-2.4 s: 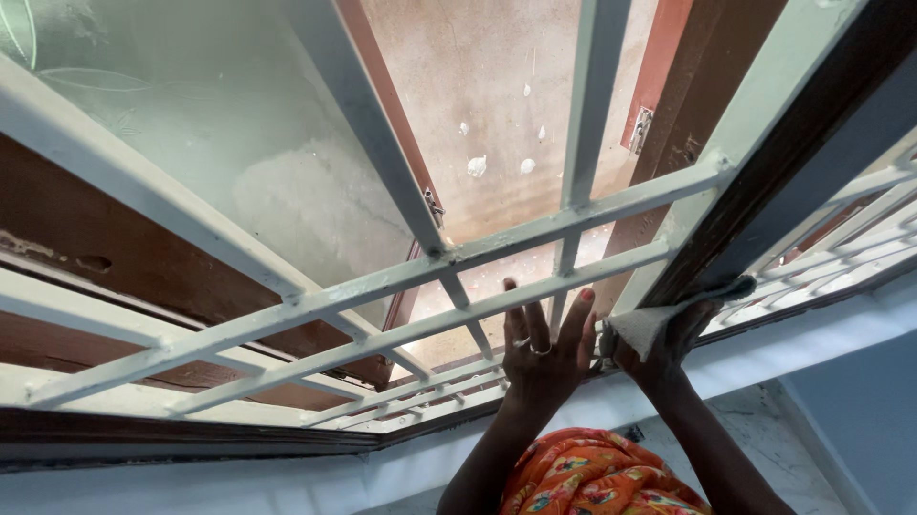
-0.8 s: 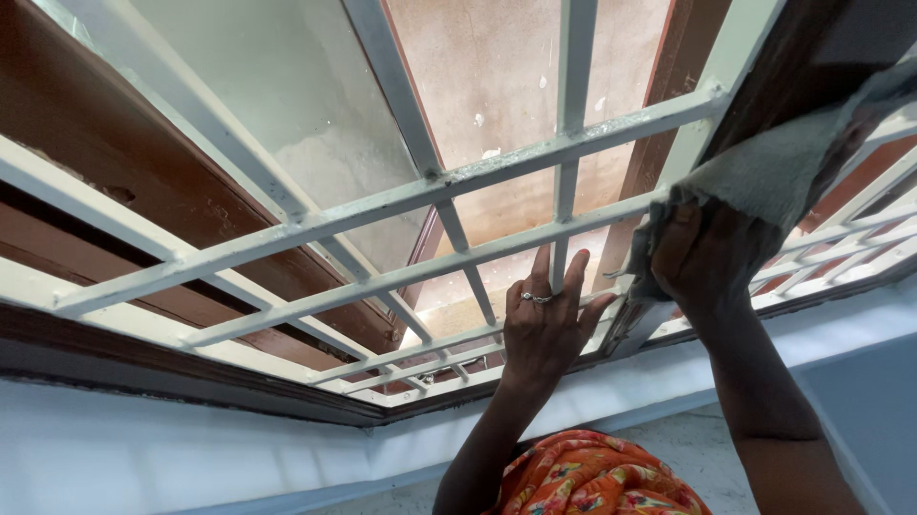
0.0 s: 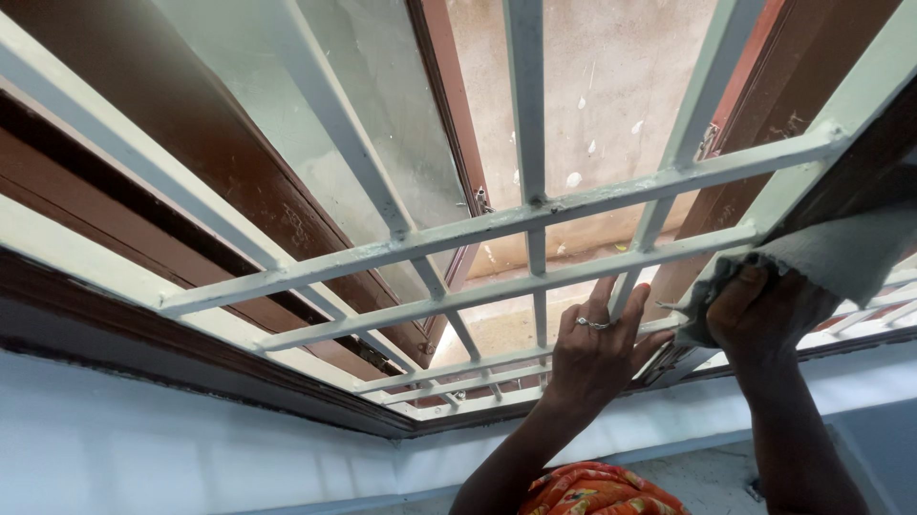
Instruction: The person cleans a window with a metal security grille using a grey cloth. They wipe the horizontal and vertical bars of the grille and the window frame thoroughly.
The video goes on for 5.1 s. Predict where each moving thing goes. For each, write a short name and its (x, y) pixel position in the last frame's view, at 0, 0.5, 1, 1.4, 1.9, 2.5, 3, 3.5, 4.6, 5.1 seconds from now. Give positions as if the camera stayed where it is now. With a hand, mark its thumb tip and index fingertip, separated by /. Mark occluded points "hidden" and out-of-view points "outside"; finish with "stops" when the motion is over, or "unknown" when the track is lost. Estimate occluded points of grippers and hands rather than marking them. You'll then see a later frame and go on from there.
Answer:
grey cleaning cloth: (820, 255) (819, 153) (836, 148) (850, 143) (781, 273) (699, 346) (717, 326) (736, 266) (789, 292) (815, 96)
left hand: (668, 337)/(640, 284) (628, 318)/(633, 283) (634, 323)/(632, 281) (642, 313)/(631, 281) (614, 314)/(630, 282) (639, 318)/(633, 285) (668, 339)/(666, 306) (793, 383)/(806, 308) outside (843, 216)/(874, 139)
right hand: (753, 263)/(793, 232) (828, 135)/(903, 81) unknown

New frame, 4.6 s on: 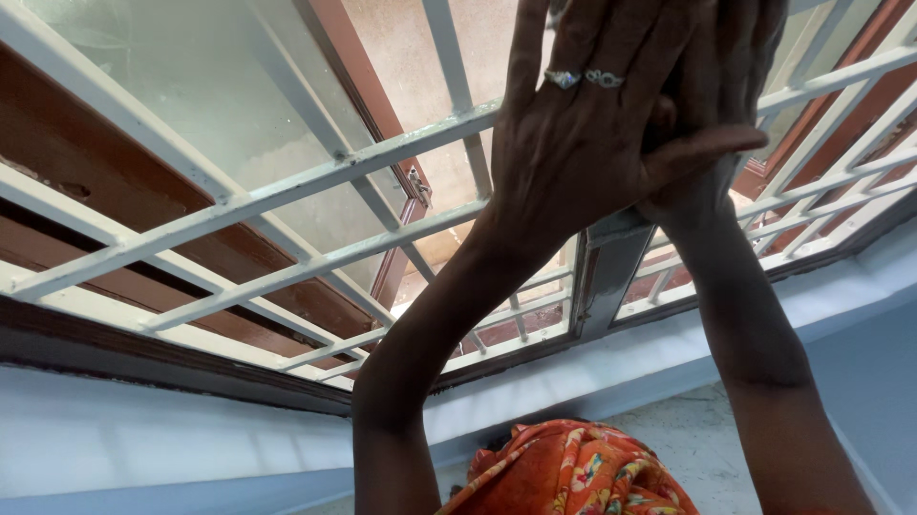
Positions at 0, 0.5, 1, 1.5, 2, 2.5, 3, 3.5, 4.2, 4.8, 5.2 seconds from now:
grey cleaning cloth: (630, 222) (619, 42) (628, 199) (620, 242) (639, 206) (658, 127) (644, 192) (618, 254) (662, 136) (632, 205) (623, 257)
left hand: (747, 146)/outside (669, 148)/(674, 74) (629, 267)/(631, 219) (651, 311)/(631, 258) (676, 291)/(647, 226) (689, 238)/(661, 172) (674, 277)/(647, 216) (651, 310)/(628, 269) (680, 247)/(654, 190) (656, 291)/(626, 247) (649, 323)/(621, 281)
right hand: (647, 109)/(713, 18) (663, 143)/(712, 50) (613, 252)/(647, 207) (582, 284)/(598, 253) (587, 244)/(604, 222) (597, 207)/(627, 178) (587, 231)/(615, 205) (577, 282)/(586, 265) (616, 193)/(666, 150) (584, 243)/(616, 214) (580, 292)/(594, 267)

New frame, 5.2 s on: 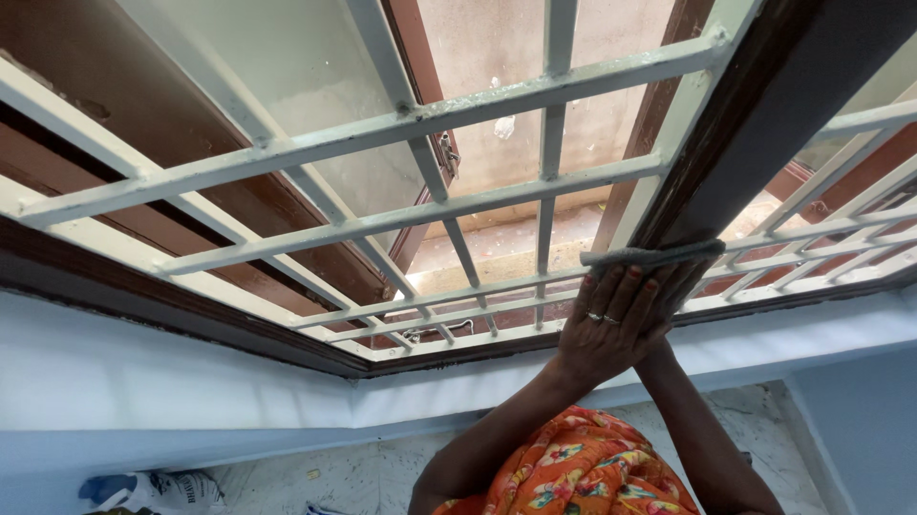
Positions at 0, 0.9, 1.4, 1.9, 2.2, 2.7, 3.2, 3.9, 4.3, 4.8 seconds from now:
grey cleaning cloth: (653, 256) (744, 127) (676, 202) (653, 247) (676, 203) (683, 181) (644, 249) (715, 54) (704, 178) (647, 257)
left hand: (670, 328)/(650, 282) (728, 276)/(713, 198) (681, 308)/(666, 248) (669, 334)/(641, 276) (684, 309)/(658, 241) (690, 295)/(655, 223) (662, 331)/(634, 269) (760, 247)/(746, 144) (701, 295)/(679, 219) (655, 342)/(637, 282)
right hand: (599, 285)/(620, 261) (688, 167)/(798, 116) (633, 233)/(700, 203) (607, 273)/(643, 249) (636, 230)/(700, 198) (637, 222)/(713, 183) (586, 278)/(613, 256) (690, 162)/(810, 127) (638, 222)/(725, 197) (600, 282)/(658, 258)

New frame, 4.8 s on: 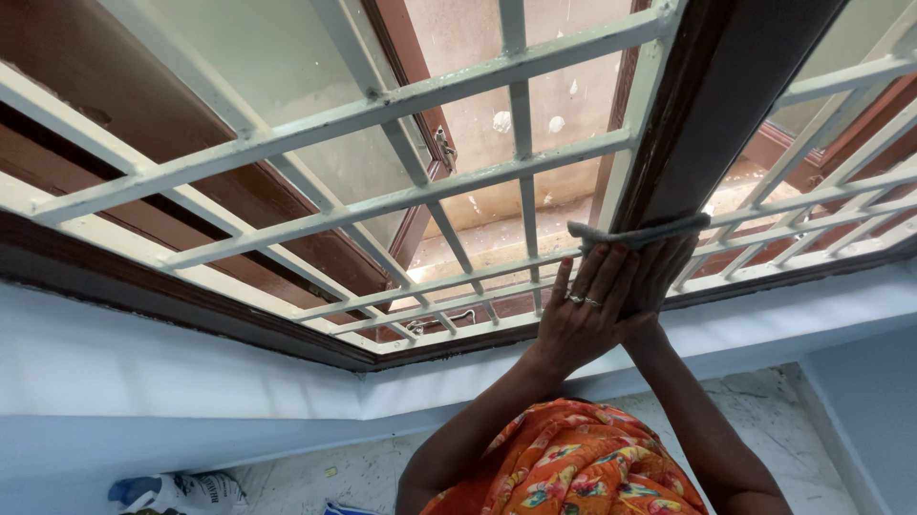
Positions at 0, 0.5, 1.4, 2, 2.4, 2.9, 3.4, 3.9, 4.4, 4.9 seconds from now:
grey cleaning cloth: (640, 233) (677, 77) (643, 244) (694, 101) (654, 150) (714, 217) (762, 226) (757, 200) (833, 99) (857, 181)
left hand: (652, 317)/(631, 258) (593, 257)/(582, 214) (607, 196)/(602, 163) (584, 170)/(595, 150) (587, 196)/(589, 168) (672, 265)/(680, 218) (666, 242)/(682, 209) (667, 244)/(682, 208) (670, 241)/(683, 210) (675, 244)/(685, 210)
right hand: (597, 262)/(651, 234) (648, 147)/(765, 81) (599, 270)/(657, 242) (637, 176)/(737, 140) (613, 200)/(690, 163) (650, 224)/(691, 200) (710, 228)/(728, 215) (742, 210)/(761, 193) (826, 131)/(852, 104) (820, 210)/(835, 186)

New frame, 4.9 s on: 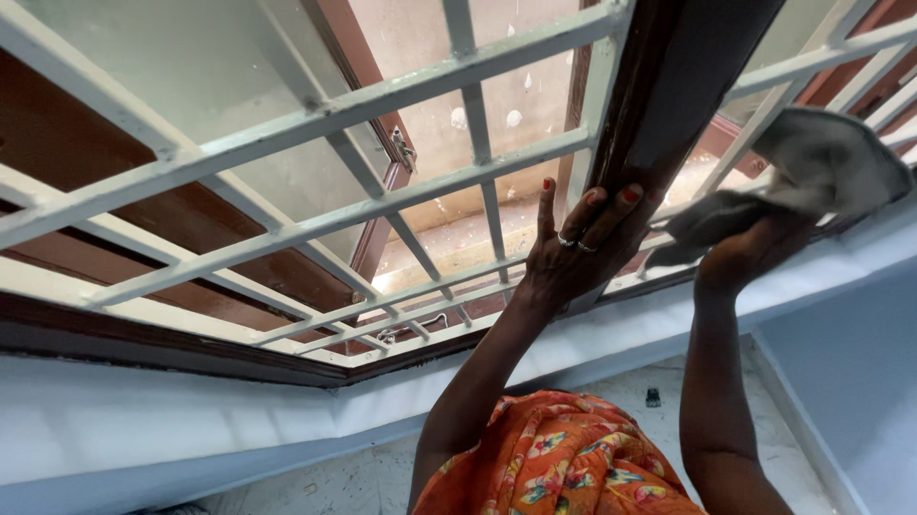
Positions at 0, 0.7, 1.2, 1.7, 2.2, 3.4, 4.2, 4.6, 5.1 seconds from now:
grey cleaning cloth: (810, 172) (671, 127) (608, 237) (670, 101) (616, 65) (451, 170) (475, 162) (468, 165) (523, 193)
left hand: (645, 242)/(654, 209) (619, 278)/(593, 218) (531, 201)/(541, 167) (540, 204)/(552, 176) (541, 239)/(488, 216) (538, 253)/(500, 223) (538, 254)/(499, 233) (546, 255)/(503, 224) (544, 253)/(490, 214)
right hand: (778, 201)/(789, 177) (619, 183)/(682, 151) (569, 252)/(621, 229) (600, 171)/(674, 127) (614, 143)/(671, 66) (445, 237)/(443, 188) (499, 197)/(502, 125) (496, 205)/(498, 140) (550, 182)/(552, 140)

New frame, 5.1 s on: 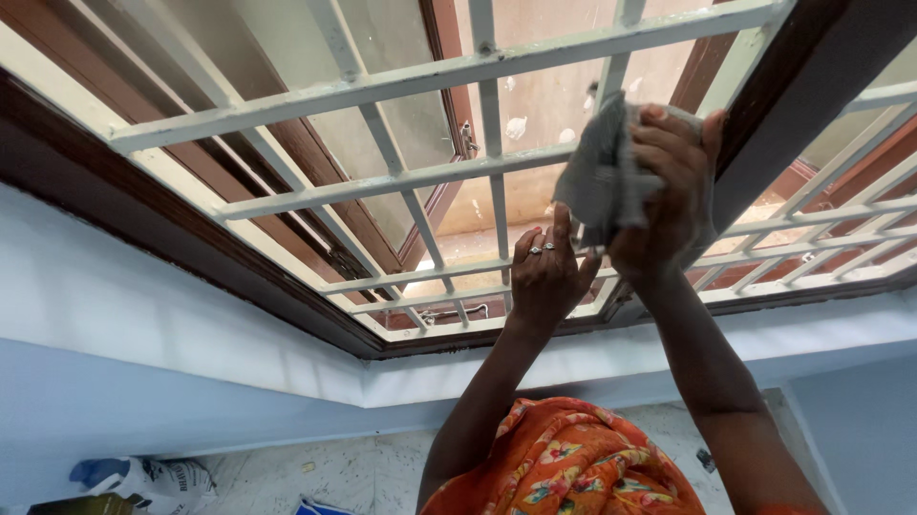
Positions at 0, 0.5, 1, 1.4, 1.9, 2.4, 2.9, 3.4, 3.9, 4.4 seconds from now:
grey cleaning cloth: (605, 175) (568, 182) (554, 203) (552, 197) (555, 204) (563, 139) (565, 205) (558, 196) (549, 215) (586, 290)
left hand: (600, 245)/(558, 200) (599, 255)/(569, 228) (564, 259)/(556, 235) (575, 269)/(542, 237) (588, 288)/(558, 229) (625, 244)/(564, 174) (604, 267)/(557, 214) (569, 249)/(555, 210) (572, 265)/(566, 232) (558, 282)/(547, 258)
right hand: (635, 166)/(642, 128) (559, 202)/(562, 174) (550, 234)/(545, 213) (563, 215)/(563, 192) (582, 239)/(594, 213) (591, 186)/(603, 145) (577, 235)/(585, 195) (569, 234)/(580, 191) (582, 264)/(581, 243) (598, 283)/(602, 274)

